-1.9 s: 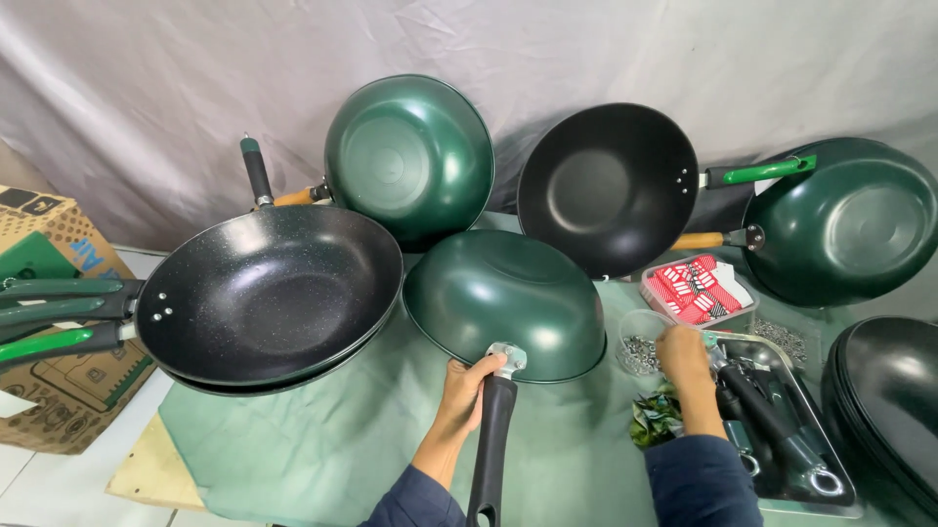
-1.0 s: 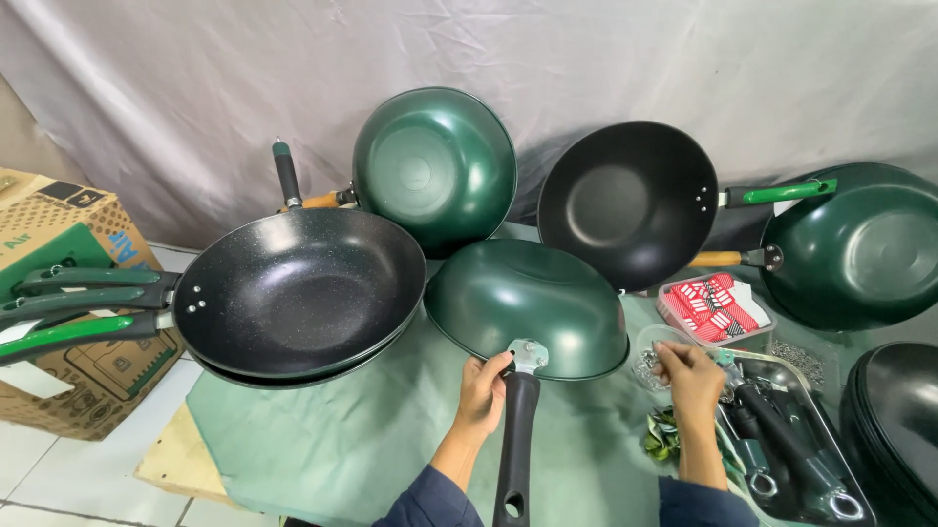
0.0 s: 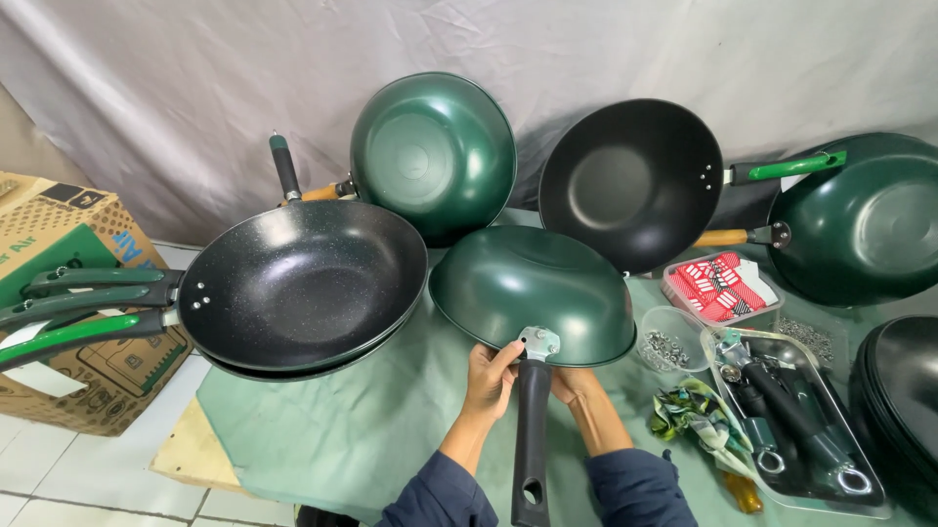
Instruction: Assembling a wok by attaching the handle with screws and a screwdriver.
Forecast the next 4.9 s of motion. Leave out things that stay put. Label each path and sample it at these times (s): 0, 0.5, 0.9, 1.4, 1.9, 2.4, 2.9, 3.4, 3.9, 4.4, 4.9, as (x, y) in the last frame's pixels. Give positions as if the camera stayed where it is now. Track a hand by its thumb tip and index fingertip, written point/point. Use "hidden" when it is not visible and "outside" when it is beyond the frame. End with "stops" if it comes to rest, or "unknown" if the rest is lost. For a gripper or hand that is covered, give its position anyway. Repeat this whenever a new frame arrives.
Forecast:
small silver nut: hidden hidden hidden hidden hidden hidden hidden hidden (616, 312) (525, 339) (523, 343)
left hand: (522, 344)/(521, 332) (523, 349)/(521, 334) (522, 346)/(518, 329) (532, 345)/(526, 329) (525, 343)/(518, 332) (524, 345)/(516, 356) (525, 346)/(518, 328) (528, 348)/(521, 331) (528, 345)/(517, 370) (524, 347)/(500, 370) (526, 349)/(501, 374)
right hand: (525, 348)/(536, 316) (536, 360)/(544, 327) (618, 441)/(617, 399) (551, 382)/(554, 347) (525, 343)/(529, 319) (599, 408)/(599, 419) (682, 333)/(686, 335) (681, 330)/(682, 333) (618, 319)/(617, 310) (532, 344)/(524, 342) (525, 348)/(516, 336)

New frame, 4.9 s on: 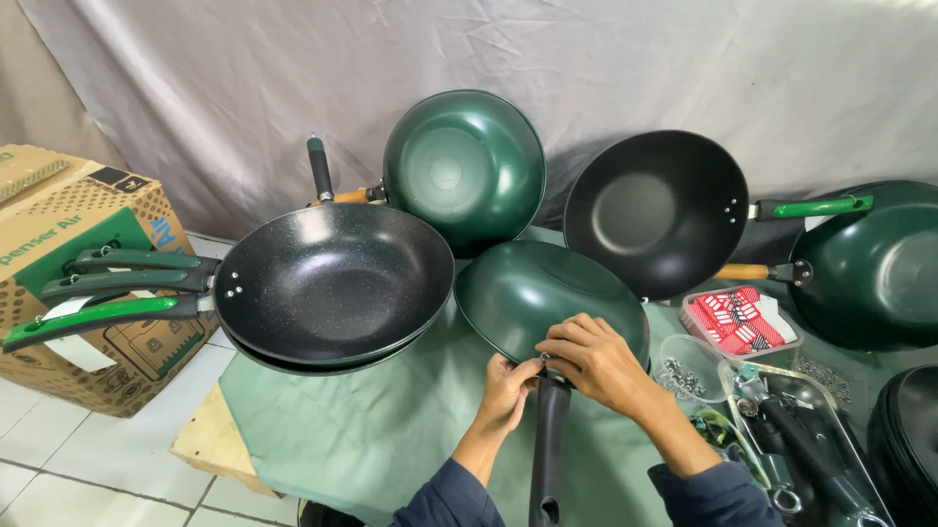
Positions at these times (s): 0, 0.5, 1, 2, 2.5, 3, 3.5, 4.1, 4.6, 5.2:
green wok with black interior and long dark handle: (551, 307) (551, 307) (552, 307) (551, 308) (551, 309) (552, 309) (552, 309) (556, 323) (571, 334) (594, 328)
left hand: (548, 361)/(522, 384) (543, 364)/(541, 349) (544, 367)/(543, 350) (544, 369)/(543, 348) (545, 370)/(543, 350) (545, 370)/(543, 351) (544, 370)/(543, 352) (536, 375)/(515, 391) (476, 418)/(435, 354) (486, 370)/(482, 313)
right hand: (547, 361)/(539, 348) (544, 359)/(558, 362) (545, 359)/(557, 355) (587, 358)/(552, 363) (586, 356)/(557, 366) (582, 356)/(555, 365) (552, 361)/(552, 363) (649, 393)/(632, 394) (648, 387)/(649, 409) (683, 371)/(657, 362)

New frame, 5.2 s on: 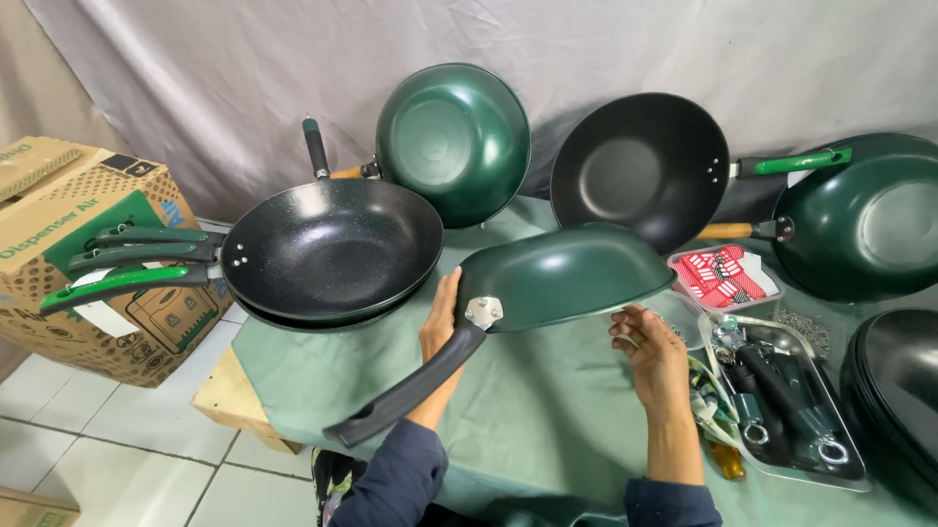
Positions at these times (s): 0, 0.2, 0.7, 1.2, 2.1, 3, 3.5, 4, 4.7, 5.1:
green wok with black interior and long dark handle: (563, 277) (570, 271) (565, 282) (556, 297) (555, 297) (543, 301) stops
yellow-handled screwdriver: (721, 452) (721, 452) (721, 452) (721, 452) (721, 452) (721, 452) (721, 452) (721, 452) (717, 449) (754, 521)
green patterned cloth: (705, 398) (705, 398) (705, 398) (705, 398) (705, 398) (705, 398) (705, 398) (697, 381) stops
left hand: (463, 318)/(455, 264) (447, 302)/(457, 262) (463, 308)/(460, 300) (471, 319)/(464, 316) (484, 307)/(473, 309) (501, 315)/(492, 287) (518, 313)/(520, 289) (703, 421)/(718, 428) (704, 437)/(714, 430) (697, 439)/(711, 433)
right hand: (647, 313)/(624, 307) (629, 331)/(651, 324) (654, 342)/(678, 316) (658, 327)/(665, 307) (647, 314)/(652, 303) (659, 341)/(659, 326) (659, 339)/(653, 327) (741, 443)/(730, 436) (715, 471)/(728, 449) outside

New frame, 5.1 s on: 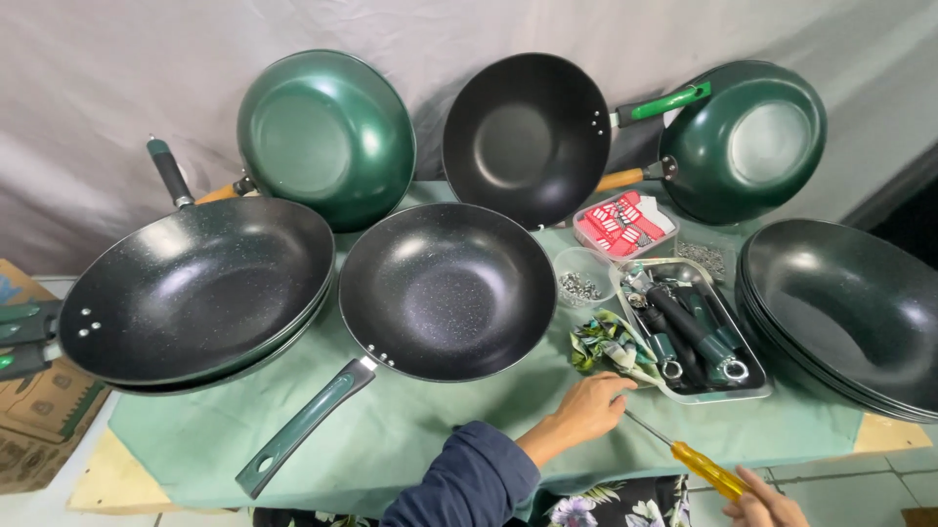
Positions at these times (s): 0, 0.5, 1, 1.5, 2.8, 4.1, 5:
green wok with black interior and long dark handle: (447, 291) (447, 291) (444, 299) (475, 283) (473, 253) stops
yellow-handled screwdriver: (686, 455) (590, 343) (495, 293) (515, 339) (475, 250) (457, 259) (450, 256)
left hand: (622, 396)/(635, 385) (487, 379)/(503, 374) (419, 351)/(405, 362) (420, 375)/(415, 346) (368, 276)/(356, 224) (375, 275)/(364, 236) (373, 277)/(360, 238)
right hand: (750, 493)/(738, 466) (650, 369)/(647, 352) (545, 312)/(539, 298) (560, 358)/(549, 344) (529, 263)/(520, 247) (512, 273)/(505, 257) (513, 277)/(518, 250)

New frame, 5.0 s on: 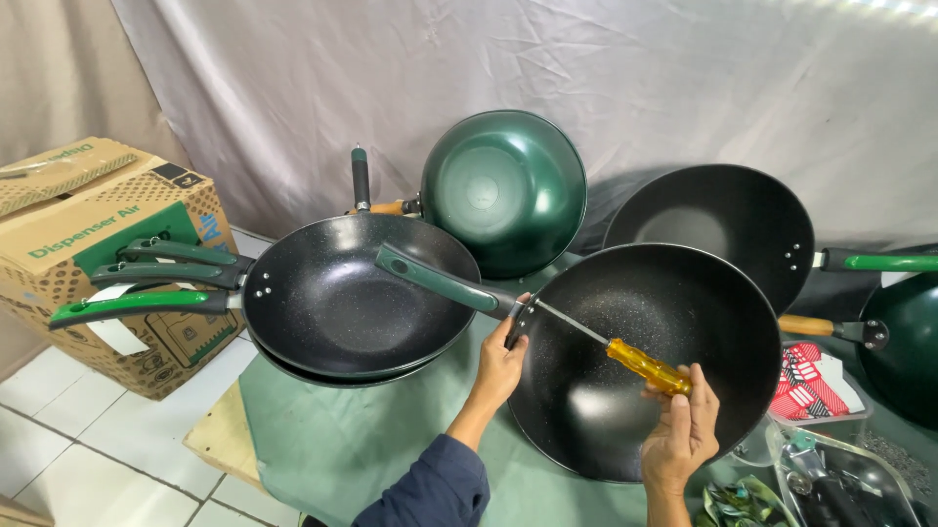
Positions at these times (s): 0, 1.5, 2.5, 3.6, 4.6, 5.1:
right hand: (682, 398)/(695, 369) (667, 394)/(685, 367) (665, 395)/(677, 368) (684, 381)/(694, 347) (672, 368)/(672, 346) (678, 374)/(681, 348)

